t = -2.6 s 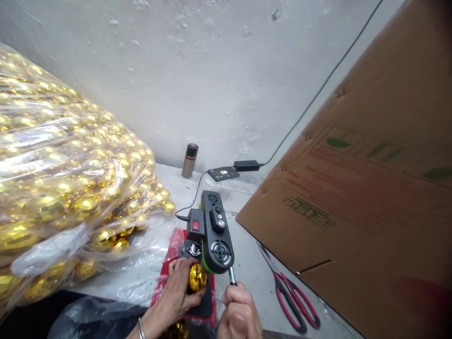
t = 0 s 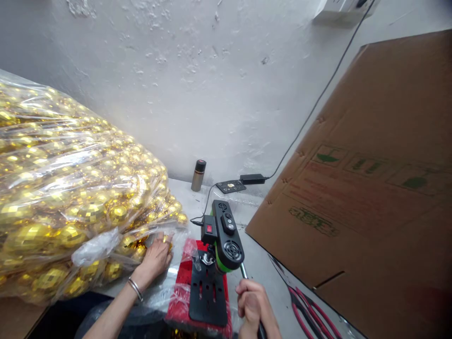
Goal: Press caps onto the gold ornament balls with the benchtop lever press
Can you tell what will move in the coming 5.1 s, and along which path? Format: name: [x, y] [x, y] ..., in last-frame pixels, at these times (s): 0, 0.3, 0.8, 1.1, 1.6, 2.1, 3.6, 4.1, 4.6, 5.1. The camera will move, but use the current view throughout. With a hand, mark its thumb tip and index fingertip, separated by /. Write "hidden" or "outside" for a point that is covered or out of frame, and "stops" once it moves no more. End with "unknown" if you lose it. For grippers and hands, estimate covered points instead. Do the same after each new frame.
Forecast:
metal press lever with black grip: [249, 294] [254, 299] [262, 296] [263, 299] [257, 302] [249, 297] [242, 298] [261, 299] [260, 295] [260, 291]
gold faceted ornament ball: hidden [171, 249] [201, 281] [205, 283] [209, 287] [209, 288] [210, 285] [207, 307] hidden hidden
left hand: [174, 249]/[173, 239] [176, 248]/[175, 242] [207, 286]/[200, 268] [207, 294]/[208, 271] [210, 298]/[211, 278] [209, 299]/[211, 280] [212, 298]/[212, 276] [207, 324]/[210, 291] [185, 221]/[189, 217] [180, 250]/[184, 254]
right hand: [249, 291]/[236, 315] [255, 284]/[241, 305] [256, 272]/[246, 298] [258, 278]/[241, 295] [254, 289]/[239, 307] [253, 302]/[234, 313] [246, 312]/[228, 318] [258, 277]/[241, 292] unknown

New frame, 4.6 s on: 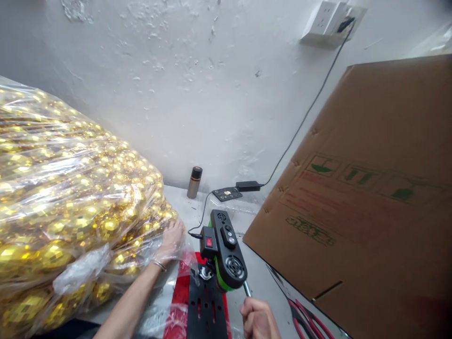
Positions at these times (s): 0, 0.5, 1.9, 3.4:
metal press lever with black grip: [265, 319] [264, 314] [267, 325] [253, 319]
gold faceted ornament ball: hidden [176, 274] [197, 288] [206, 303]
left hand: [180, 231]/[185, 227] [176, 264]/[181, 268] [197, 291]/[195, 276] [207, 316]/[207, 291]

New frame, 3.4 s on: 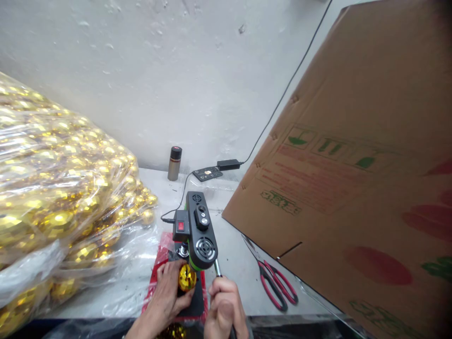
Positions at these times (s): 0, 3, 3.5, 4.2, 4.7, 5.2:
metal press lever with black grip: [222, 292] [228, 296] [234, 296] [233, 298] [234, 298] [228, 299]
gold faceted ornament ball: hidden [150, 244] [175, 274] [176, 266] [180, 272] [185, 275]
left hand: [187, 288]/[187, 266] [150, 235]/[155, 239] [181, 276]/[176, 259] [176, 266]/[175, 254] [182, 279]/[180, 259] [185, 284]/[186, 264]
right hand: [229, 298]/[206, 314] [231, 276]/[216, 302] [228, 271]/[213, 293] [229, 275]/[213, 299] [231, 274]/[215, 298] [230, 287]/[211, 306]

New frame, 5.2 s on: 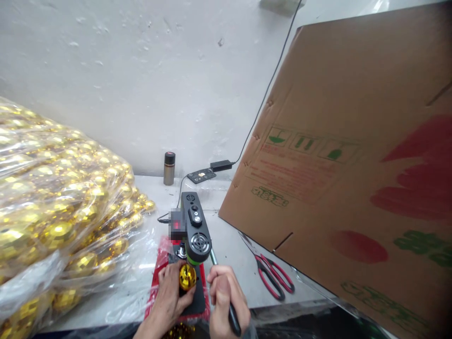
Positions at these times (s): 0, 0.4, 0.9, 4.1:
left hand: [187, 285]/[187, 266] [187, 285]/[187, 267] [186, 286]/[186, 266] [164, 271]/[164, 266]
right hand: [223, 277]/[208, 297] [223, 289]/[208, 306] [222, 290]/[207, 306] [222, 272]/[208, 291]

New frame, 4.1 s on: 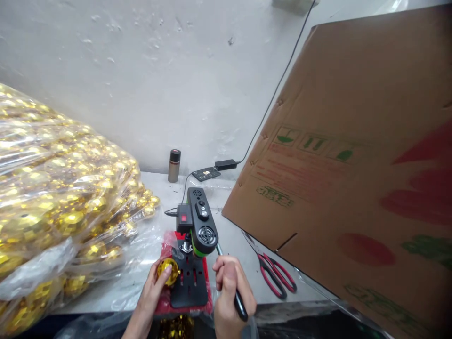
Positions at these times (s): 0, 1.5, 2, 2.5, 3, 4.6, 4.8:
gold faceted ornament ball: [168, 272] [192, 273] [192, 272] [192, 272] [192, 272] hidden hidden
left hand: [169, 264]/[169, 259] [197, 279]/[192, 263] [197, 278]/[192, 263] [198, 277]/[192, 262] [196, 278]/[192, 261] [145, 235]/[148, 230] unknown
right hand: [229, 265]/[215, 282] [229, 278]/[211, 298] [230, 282]/[213, 296] [226, 282]/[212, 298] [227, 282]/[212, 297] [228, 265]/[214, 284] [228, 266]/[214, 284]

